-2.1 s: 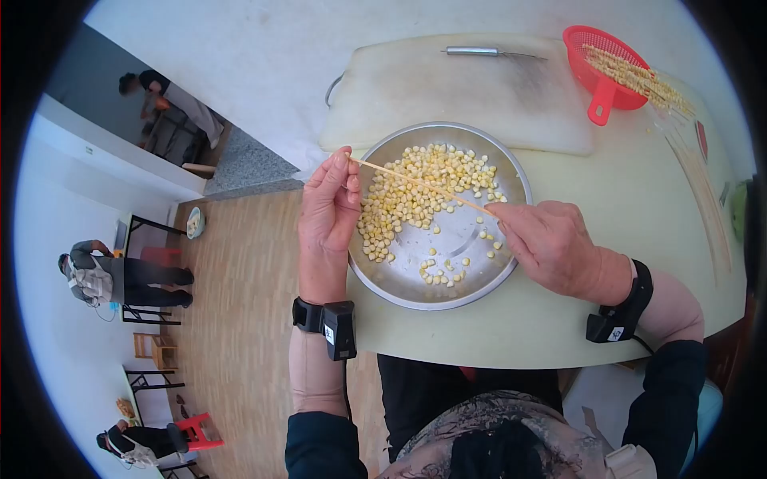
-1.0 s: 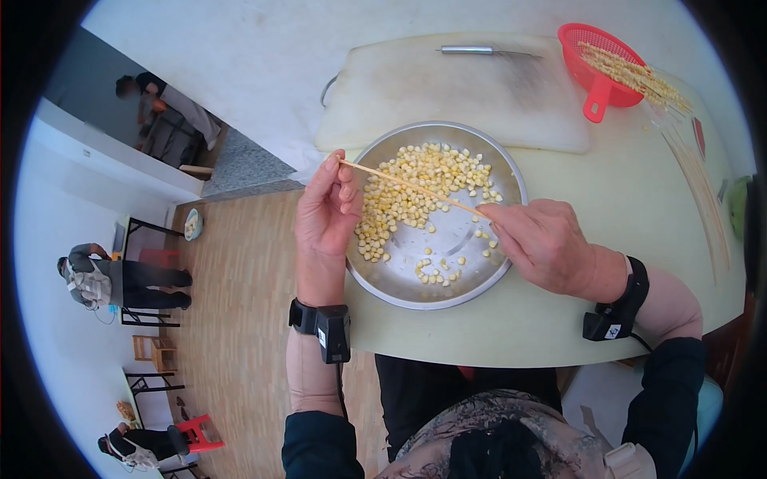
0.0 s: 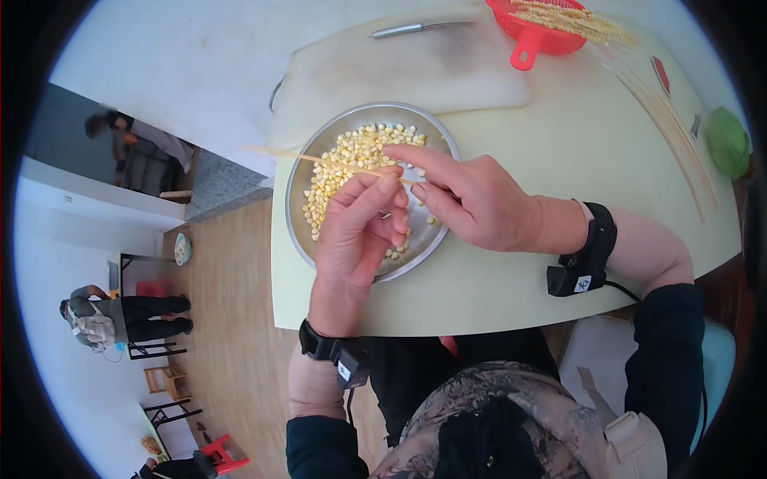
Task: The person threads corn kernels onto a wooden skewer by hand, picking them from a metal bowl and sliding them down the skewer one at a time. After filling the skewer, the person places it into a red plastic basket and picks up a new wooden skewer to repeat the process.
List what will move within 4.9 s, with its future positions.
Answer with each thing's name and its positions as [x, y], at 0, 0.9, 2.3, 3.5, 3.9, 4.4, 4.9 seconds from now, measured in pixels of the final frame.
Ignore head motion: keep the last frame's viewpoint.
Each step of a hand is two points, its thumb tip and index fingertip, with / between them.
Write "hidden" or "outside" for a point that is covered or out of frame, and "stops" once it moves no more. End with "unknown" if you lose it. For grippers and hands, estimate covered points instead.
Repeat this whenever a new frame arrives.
wooden skewer: [366, 171] [343, 168] [385, 127] [387, 158] [369, 175] stops
left hand: [379, 175]/[392, 176] [354, 173]/[373, 169] [303, 186]/[304, 178] [297, 155]/[305, 140] [289, 159]/[294, 141] stops
right hand: [423, 191]/[395, 153] [421, 165]/[412, 160] [383, 126]/[373, 140] [396, 166]/[370, 156] [404, 186]/[374, 173] stops

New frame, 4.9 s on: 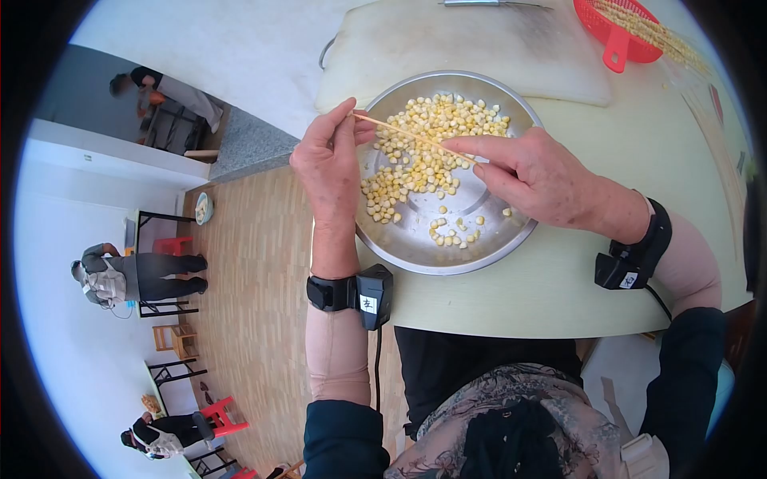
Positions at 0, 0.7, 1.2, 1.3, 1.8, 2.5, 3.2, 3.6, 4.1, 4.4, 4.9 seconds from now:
wooden skewer: [452, 151] [462, 165] [462, 145] [457, 141] [464, 160] [480, 157] [438, 131] [433, 138] [440, 137] [437, 138] [423, 127]
corn kernel: [351, 114] [352, 118] [359, 95] [358, 91] [362, 113] [384, 118] [379, 113] [388, 123] [449, 143] [454, 147] hidden
left hand: [350, 118]/[353, 100] [352, 121]/[353, 102] [366, 116]/[366, 98] [345, 113]/[348, 101] [347, 118]/[364, 112] [368, 116]/[384, 114] [365, 113]/[383, 108] [369, 122]/[387, 118] [431, 136]/[447, 144] stops
right hand: [487, 167]/[455, 150] [477, 177]/[450, 158] [472, 158]/[446, 136] [474, 157]/[448, 135] [485, 175]/[455, 152] [484, 168]/[454, 127] [478, 168]/[461, 125] [489, 161]/[495, 166] [491, 165]/[497, 168] [483, 166]/[486, 166] [489, 162]/[490, 164]

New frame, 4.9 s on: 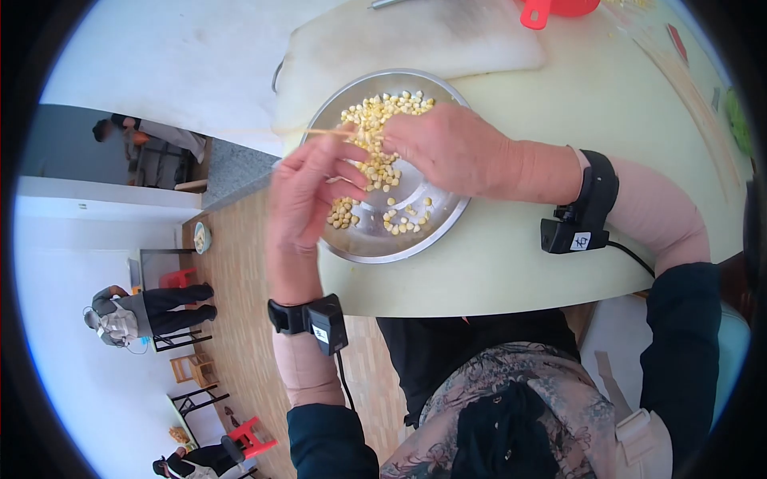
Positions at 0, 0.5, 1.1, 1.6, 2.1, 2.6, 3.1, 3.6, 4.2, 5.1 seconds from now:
wooden skewer: [326, 132] [341, 99] [323, 101] [315, 75] [396, 109] [407, 112] [405, 97] [397, 94] [397, 119] [392, 119]
left hand: [337, 137]/[359, 141] [325, 162]/[326, 140] [333, 145]/[338, 139] [312, 138]/[315, 126] [295, 142]/[290, 118] [290, 138]/[290, 123] [347, 156]/[352, 134] [327, 146]/[330, 128] [296, 142]/[301, 123] [292, 137]/[298, 119]
right hand: [403, 150]/[409, 151] [392, 118]/[405, 123] [396, 124]/[405, 126] [395, 113]/[397, 121] [486, 123]/[477, 120] [498, 119]/[487, 114] [497, 111]/[488, 107] [495, 106]/[484, 100] [496, 121]/[487, 118] [495, 123]/[481, 119]

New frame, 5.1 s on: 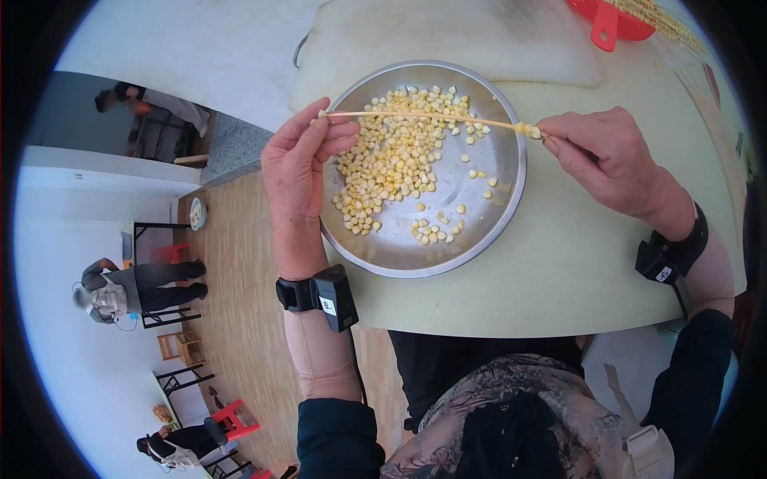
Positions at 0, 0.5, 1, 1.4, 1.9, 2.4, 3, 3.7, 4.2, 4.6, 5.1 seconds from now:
wooden skewer: [446, 116] [453, 124] [451, 135] [457, 154] [453, 156] [446, 157] [442, 150] [436, 154] [441, 156] [451, 160] [456, 151]
corn kernel: [322, 114] [329, 118] [329, 121] [335, 129] [331, 128] [327, 124] [319, 118] [311, 123] [333, 126] [418, 146] [480, 163]
left hand: [320, 119]/[327, 99] [327, 124]/[334, 105] [328, 125]/[331, 109] [332, 135]/[336, 116] [328, 132]/[332, 114] [324, 129]/[327, 110] [307, 125]/[322, 111] [300, 131]/[317, 117] [317, 131]/[338, 121] [400, 143]/[419, 149] [463, 161]/[479, 165]
right hand: [555, 141]/[542, 134] [557, 150]/[548, 145] [557, 170]/[551, 158] [560, 197]/[555, 182] [553, 201]/[555, 196] [545, 204]/[554, 207] [539, 199]/[544, 192] [535, 199]/[542, 195] [529, 201]/[540, 201] [524, 204]/[541, 204] [521, 193]/[538, 192]

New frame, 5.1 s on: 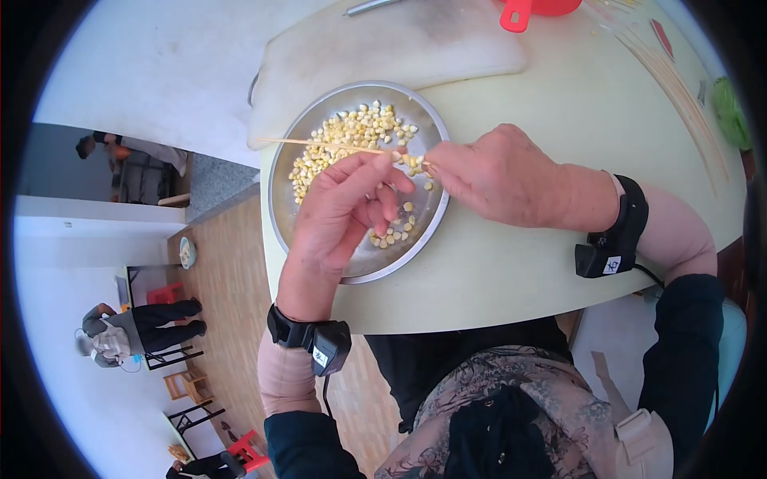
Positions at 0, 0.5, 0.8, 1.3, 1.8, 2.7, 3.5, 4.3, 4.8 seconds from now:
wooden skewer: [372, 151] [370, 137] [363, 150] [364, 158] [372, 157] [366, 149] [368, 124] [357, 122] [348, 126]
corn kernel: hidden [291, 156] [272, 155] [268, 155] [273, 153] [272, 154] hidden hidden hidden
left hand: [379, 159]/[397, 160] [296, 155]/[299, 130] [273, 152]/[280, 133] [269, 153]/[274, 140] [271, 157]/[279, 140] [273, 156]/[266, 131] [347, 190]/[342, 170] [269, 145]/[273, 135] [255, 144]/[260, 131]
right hand: [445, 178]/[463, 174] [454, 158]/[457, 156] [459, 172]/[461, 169] [458, 176]/[464, 172] [464, 178]/[471, 172] [462, 167]/[467, 162] [464, 143]/[464, 138] [465, 140]/[463, 133] [460, 140]/[458, 137]

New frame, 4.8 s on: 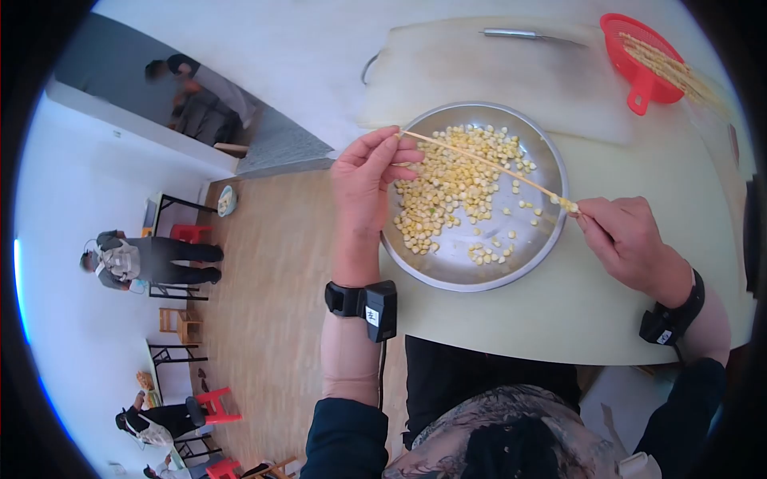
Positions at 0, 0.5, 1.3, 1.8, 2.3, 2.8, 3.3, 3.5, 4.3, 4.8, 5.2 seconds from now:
wooden skewer: [499, 168] [499, 171] [500, 178] [520, 216] [511, 194] [510, 195] [509, 195] [514, 196] [525, 206] [533, 179] [530, 183]
corn kernel: [400, 133] [392, 132] [391, 134] [417, 167] [414, 151] [414, 150] [420, 149] [429, 152] [550, 224] [556, 196] [553, 200]
left hand: [394, 142]/[401, 131] [387, 138]/[392, 124] [388, 141]/[390, 131] [415, 173]/[415, 161] [410, 156]/[413, 146] [411, 155]/[415, 144] [416, 155]/[420, 141] [423, 157]/[427, 144] [538, 227]/[545, 217] [463, 195]/[470, 187] [478, 209]/[487, 192]

